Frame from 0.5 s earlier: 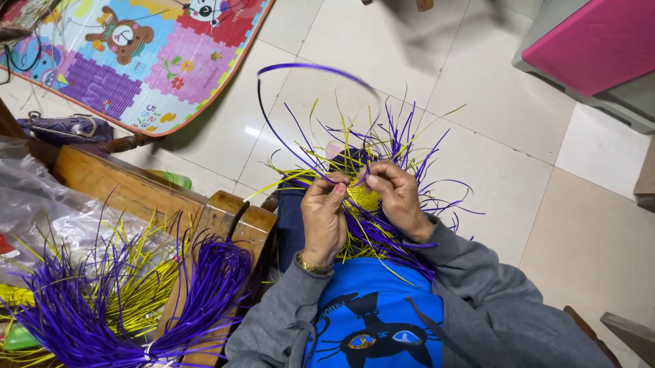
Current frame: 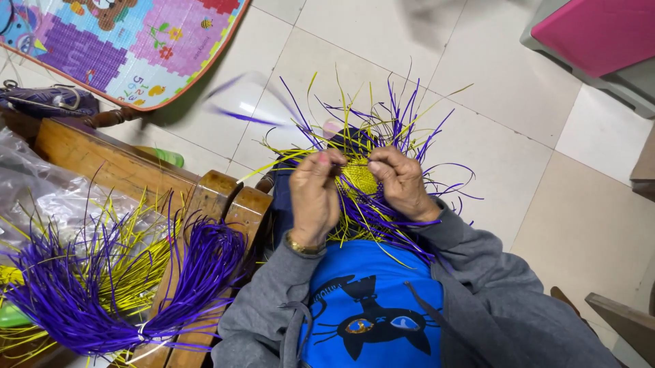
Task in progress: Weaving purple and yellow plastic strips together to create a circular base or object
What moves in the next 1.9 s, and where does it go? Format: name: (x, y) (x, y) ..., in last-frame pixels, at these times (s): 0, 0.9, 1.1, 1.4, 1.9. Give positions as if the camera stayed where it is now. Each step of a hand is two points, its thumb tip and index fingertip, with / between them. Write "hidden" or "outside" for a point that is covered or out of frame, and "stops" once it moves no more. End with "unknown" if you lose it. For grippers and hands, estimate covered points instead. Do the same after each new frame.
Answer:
left hand: (323, 153)/(333, 160) (329, 184)/(329, 184) (329, 182)/(326, 182) (330, 172)/(330, 171) (335, 169)/(340, 170)
right hand: (372, 160)/(368, 164) (469, 136)/(471, 133) (384, 172)/(381, 166) (349, 170)/(338, 161) (346, 173)/(336, 166)

